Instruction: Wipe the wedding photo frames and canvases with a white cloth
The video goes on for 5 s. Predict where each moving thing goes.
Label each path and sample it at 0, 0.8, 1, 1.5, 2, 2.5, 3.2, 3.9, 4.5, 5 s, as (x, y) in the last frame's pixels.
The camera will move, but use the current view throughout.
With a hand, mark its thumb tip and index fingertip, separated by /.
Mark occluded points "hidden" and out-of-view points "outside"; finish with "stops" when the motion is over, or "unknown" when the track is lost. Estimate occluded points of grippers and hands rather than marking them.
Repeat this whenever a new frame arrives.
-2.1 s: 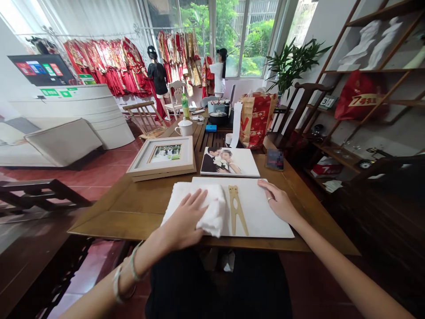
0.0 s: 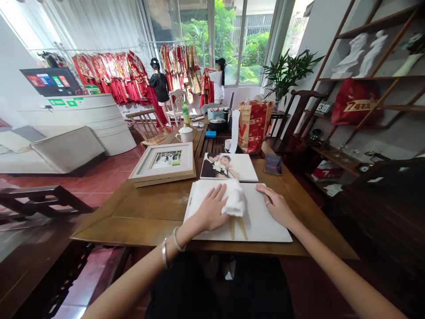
white cloth: (222, 198) (238, 206) (236, 194) (255, 239) (248, 205) (260, 209) (253, 226) (246, 243) (207, 194) (211, 240)
left hand: (228, 214)/(233, 196) (249, 225)/(253, 198) (251, 210)/(250, 186) (276, 274)/(271, 226) (266, 225)/(263, 194) (274, 228)/(268, 197) (269, 253)/(266, 214) (259, 275)/(268, 232) (214, 209)/(220, 189) (210, 271)/(230, 226)
right hand: (264, 196)/(254, 189) (264, 196)/(254, 189) (263, 197)/(254, 188) (264, 196)/(254, 189) (267, 191)/(263, 179) (271, 187)/(267, 180) (264, 196)/(258, 186) stops

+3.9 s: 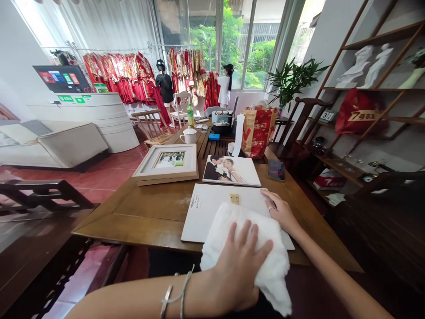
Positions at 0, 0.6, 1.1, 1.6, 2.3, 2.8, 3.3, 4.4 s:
white cloth: (247, 248) (209, 196) (212, 243) (206, 207) (252, 216) (196, 208) (122, 198) (133, 214)
left hand: (260, 282)/(270, 238) (215, 212)/(222, 192) (209, 275)/(232, 230) (209, 226)/(219, 205) (269, 237)/(266, 206) unknown
right hand: (266, 201)/(259, 191) (266, 200)/(258, 191) (266, 200)/(258, 191) (266, 200)/(258, 191) (267, 200)/(262, 190) (274, 191)/(270, 187) (272, 192)/(270, 187) (265, 226)/(270, 208)

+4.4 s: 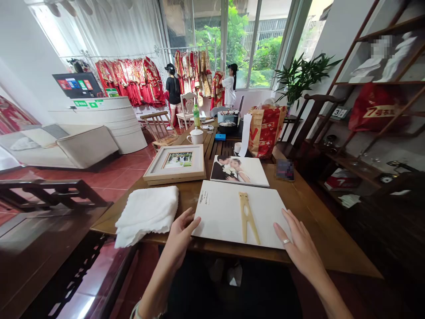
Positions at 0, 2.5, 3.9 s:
dark bridal canvas with white back and wooden stand: (243, 212) (296, 230) (238, 173)
white canvas with close-up couple portrait: (239, 170) (234, 149) (238, 142)
left hand: (202, 215)/(197, 208) (216, 136)/(214, 138) (218, 142)/(213, 139)
right hand: (275, 227)/(280, 208) (298, 273)/(300, 251) (246, 180)/(243, 178)

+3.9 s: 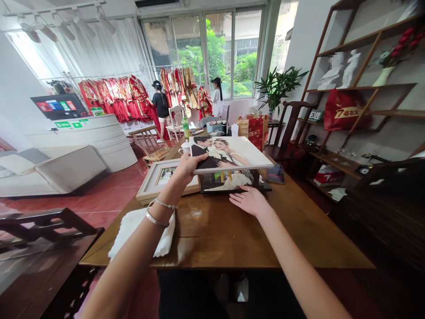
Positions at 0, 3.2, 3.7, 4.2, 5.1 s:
white canvas with close-up couple portrait: (229, 153) (232, 175) (232, 175) stops
grey wooden frame with garden wedding photo: (165, 175) hidden hidden (180, 180) (240, 233)
right hand: (241, 188)/(238, 187) (252, 193)/(248, 188) (253, 192)/(249, 187) (253, 193)/(246, 191) (264, 209)/(262, 193)

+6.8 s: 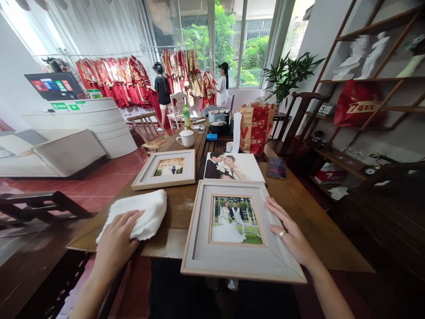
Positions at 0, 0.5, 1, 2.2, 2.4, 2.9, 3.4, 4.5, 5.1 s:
white cloth: (136, 215) (197, 203) (198, 245) (210, 197) (215, 237) (226, 205) (237, 245) (238, 193) (246, 259)
left hand: (132, 236)/(144, 215) (200, 221)/(218, 194) (194, 283)/(225, 231) (215, 214)/(226, 190) (222, 266)/(239, 227) (237, 226)/(243, 194) (253, 273)/(256, 228) (242, 212)/(258, 193) (269, 281)/(277, 259)
right hand: (271, 224)/(263, 203) (270, 226)/(257, 211) (269, 221)/(260, 203) (268, 221)/(258, 204) (268, 221)/(258, 204) (268, 222)/(260, 203) (268, 220)/(262, 201) stops

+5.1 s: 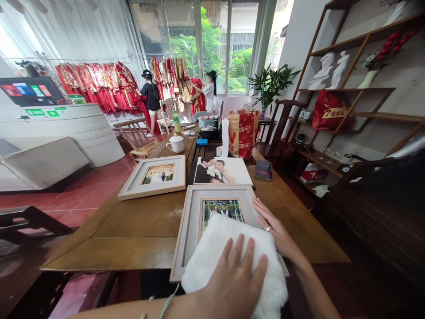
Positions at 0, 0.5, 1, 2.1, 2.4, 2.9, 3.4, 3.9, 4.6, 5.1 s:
white cloth: (236, 261) (225, 209) (203, 244) (193, 195) (187, 253) (190, 209) (189, 242) (191, 222) (219, 199) (229, 219)
left hand: (259, 281)/(265, 258) (239, 227)/(245, 202) (218, 259)/(225, 230) (194, 214)/(202, 189) (170, 296)/(200, 238) (186, 231)/(202, 201) (176, 285)/(211, 233) (186, 248)/(204, 211) (223, 216)/(236, 191) (232, 242)/(252, 217)

